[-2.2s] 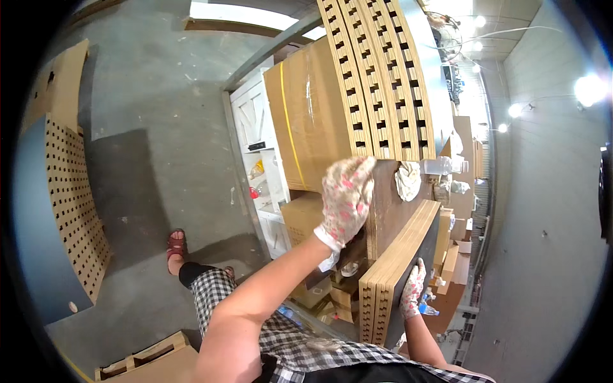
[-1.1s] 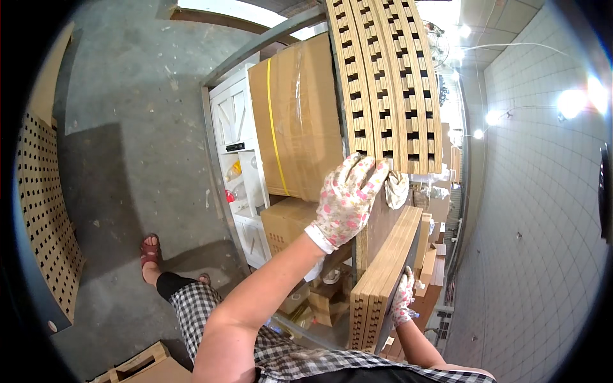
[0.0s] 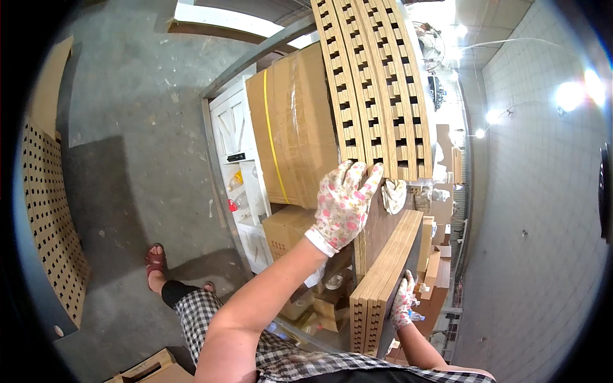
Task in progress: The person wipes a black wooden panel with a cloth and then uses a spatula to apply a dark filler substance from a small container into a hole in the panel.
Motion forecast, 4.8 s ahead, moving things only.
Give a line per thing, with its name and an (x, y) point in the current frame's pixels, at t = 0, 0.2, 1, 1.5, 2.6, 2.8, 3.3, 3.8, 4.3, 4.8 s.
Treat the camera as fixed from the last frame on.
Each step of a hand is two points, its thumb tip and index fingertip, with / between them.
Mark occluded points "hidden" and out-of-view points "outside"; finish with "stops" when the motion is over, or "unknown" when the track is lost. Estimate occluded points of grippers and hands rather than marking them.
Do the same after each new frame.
stack of glossy dark notched panels: (385, 88) (382, 85) (389, 78) (395, 77) (395, 77) (395, 77) (385, 79) (385, 85) (388, 77) (387, 84)
left hand: (361, 194)/(380, 168) (356, 201)/(376, 181) (390, 219)/(394, 189) (369, 222)/(375, 203) (351, 234)/(350, 217) (355, 161)/(352, 139) (390, 203)/(381, 161) (381, 201)/(388, 159) (364, 189)/(383, 157) (334, 185)/(347, 156)
right hand: (403, 280)/(405, 272) (402, 278)/(404, 270) (403, 274)/(404, 267) (400, 272)/(403, 264) (382, 268)/(393, 258) (385, 271)/(393, 260) (392, 279)/(396, 268) (391, 279)/(397, 267) (390, 276)/(395, 265) (389, 273)/(396, 263)

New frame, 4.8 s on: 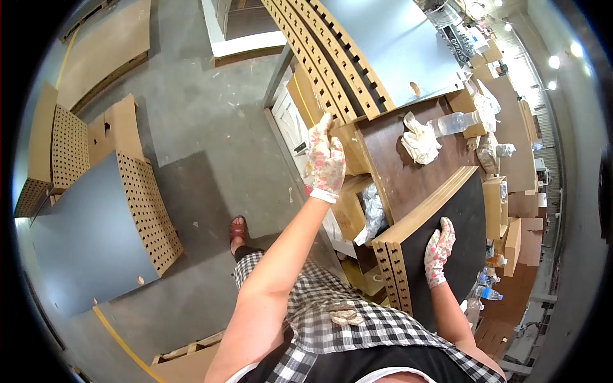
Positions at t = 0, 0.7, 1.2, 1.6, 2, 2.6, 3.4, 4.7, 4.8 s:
small beige sanding block: hidden hidden hidden hidden hidden hidden hidden (470, 321) (474, 307)
left hand: (332, 141)/(332, 115) (361, 143)/(351, 115) (356, 156)/(353, 135) (350, 141)/(350, 115) (354, 193)/(357, 179) (378, 236)/(386, 228) (413, 224)/(423, 218) (441, 276)/(450, 267) (440, 279)/(448, 268)
right hand: (437, 231)/(443, 219) (442, 230)/(447, 217) (445, 231)/(450, 219) (442, 234)/(448, 221) (436, 234)/(443, 218) (425, 236)/(434, 218) (421, 222)/(431, 210) (468, 317)/(473, 321) (472, 309)/(476, 309)

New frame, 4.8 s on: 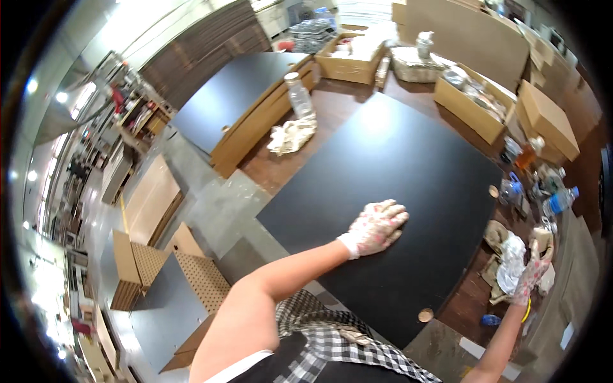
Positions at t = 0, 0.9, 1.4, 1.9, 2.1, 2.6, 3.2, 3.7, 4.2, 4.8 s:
small beige sanding block: (541, 239) (248, 212) (241, 186) (237, 197) (238, 189) (232, 182) (228, 176) (226, 172) (227, 168) (227, 173)
left hand: (400, 233)/(407, 215) (228, 221)/(234, 217) (210, 133)/(214, 129) (261, 120)/(270, 119) (258, 114)/(269, 115) (255, 117)/(271, 114) (245, 115)/(268, 111) stops
right hand: (537, 244)/(548, 239) (241, 218)/(260, 200) (233, 191)/(251, 183) (230, 196)/(249, 201) (231, 187)/(248, 193) (228, 176)/(236, 188) (227, 170)/(228, 183) (226, 168)/(227, 177) (229, 165)/(229, 172) (226, 172)/(236, 178)

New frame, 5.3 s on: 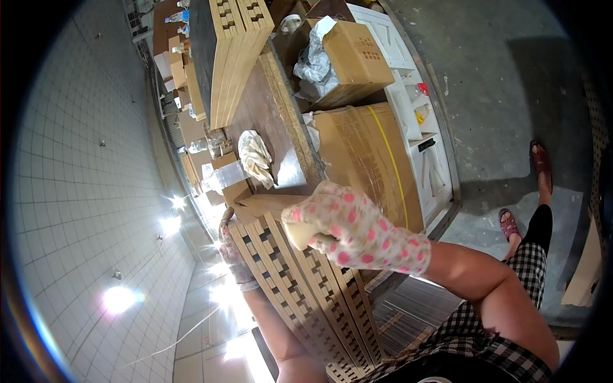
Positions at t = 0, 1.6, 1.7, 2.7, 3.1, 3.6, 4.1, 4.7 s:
small beige sanding block: (301, 228) (306, 238) (309, 235) (414, 160) (345, 166) (177, 80) outside outside
left hand: (229, 231)/(230, 208) (253, 228)/(230, 213) (250, 229)/(231, 213) (238, 233)/(235, 217) (249, 228)/(240, 214) (238, 200)/(225, 188) (252, 104)/(250, 122) (254, 109)/(251, 133)
right hand: (307, 237)/(290, 209) (310, 237)/(292, 221) (312, 235)/(293, 217) (417, 170)/(405, 133) (349, 167)/(328, 132) (159, 73)/(182, 73) outside outside

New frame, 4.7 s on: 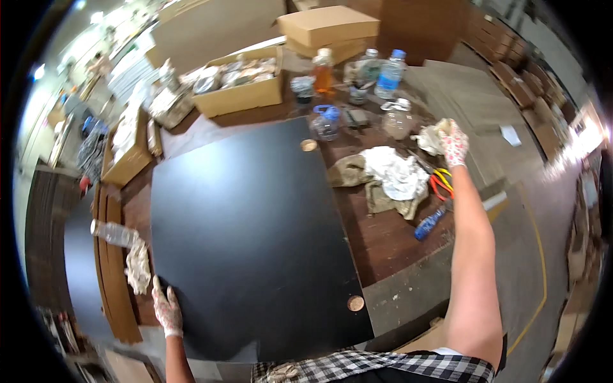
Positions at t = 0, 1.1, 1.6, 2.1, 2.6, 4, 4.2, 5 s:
white wiping cloth: (138, 266) (140, 274) (174, 351) (135, 353) (145, 352) (141, 354) (136, 345) (165, 364)
left hand: (169, 288)/(155, 276) (154, 257)/(150, 247) (181, 338)/(180, 335) (145, 341)/(141, 340) (158, 339)/(151, 337) (146, 340)/(143, 343) (144, 330)/(138, 330) (167, 345)/(166, 338)
right hand: (441, 131)/(452, 121) (215, 234)/(208, 223) (208, 211)/(209, 200) (201, 212)/(204, 200) (202, 213)/(204, 202) (201, 212)/(202, 200) (202, 212)/(203, 201) (119, 298)/(131, 299)

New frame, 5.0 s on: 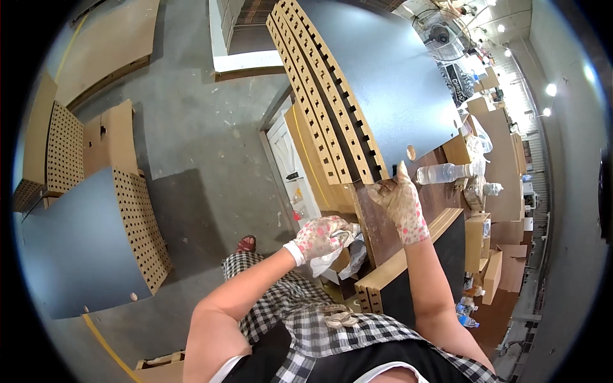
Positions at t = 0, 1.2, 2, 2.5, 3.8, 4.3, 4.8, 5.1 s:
white wiping cloth: (332, 249) (347, 263) (418, 288) (415, 285) (468, 247) (458, 231) (448, 262) (460, 286)
left hand: (345, 236)/(347, 229) (359, 256)/(361, 249) (414, 273)/(425, 264) (405, 239)/(413, 223) (399, 269)/(411, 247) (394, 269)/(406, 245) (396, 256)/(408, 235) (407, 256)/(416, 238)
right hand: (397, 163)/(383, 170) (391, 160)/(372, 164) (425, 289)/(433, 271) (415, 286)/(413, 285) (465, 240)/(466, 240) (458, 230)/(459, 228) (444, 261)/(446, 256) (460, 277)/(459, 284)

